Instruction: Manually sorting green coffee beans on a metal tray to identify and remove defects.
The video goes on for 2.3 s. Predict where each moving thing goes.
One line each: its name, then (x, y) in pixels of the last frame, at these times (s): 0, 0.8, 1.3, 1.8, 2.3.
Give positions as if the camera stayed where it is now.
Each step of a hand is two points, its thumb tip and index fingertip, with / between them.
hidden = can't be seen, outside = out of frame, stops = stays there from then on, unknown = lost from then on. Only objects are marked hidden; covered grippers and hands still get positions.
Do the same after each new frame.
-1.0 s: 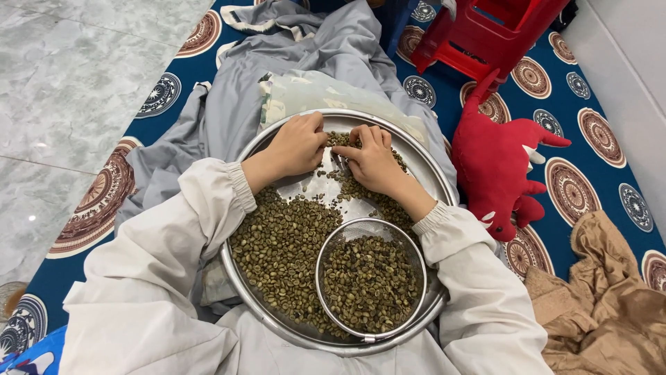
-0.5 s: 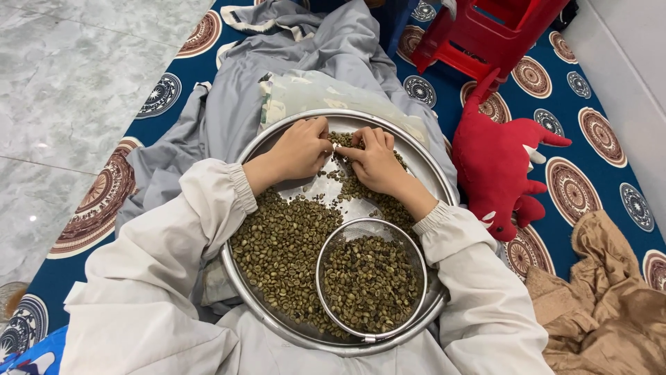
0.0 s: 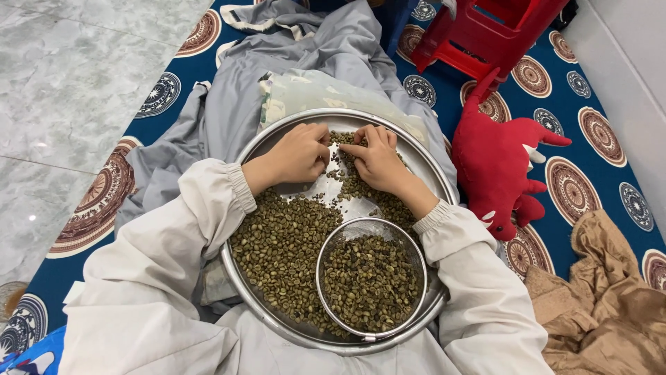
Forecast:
left hand: (320, 160)/(319, 166) (324, 158)/(328, 153) (330, 159)/(330, 152) (334, 165)/(333, 154) (337, 160)/(332, 150)
right hand: (360, 156)/(344, 151) (358, 159)/(344, 151) (351, 160)/(352, 155) (347, 163)/(345, 155) (342, 154)/(345, 152)

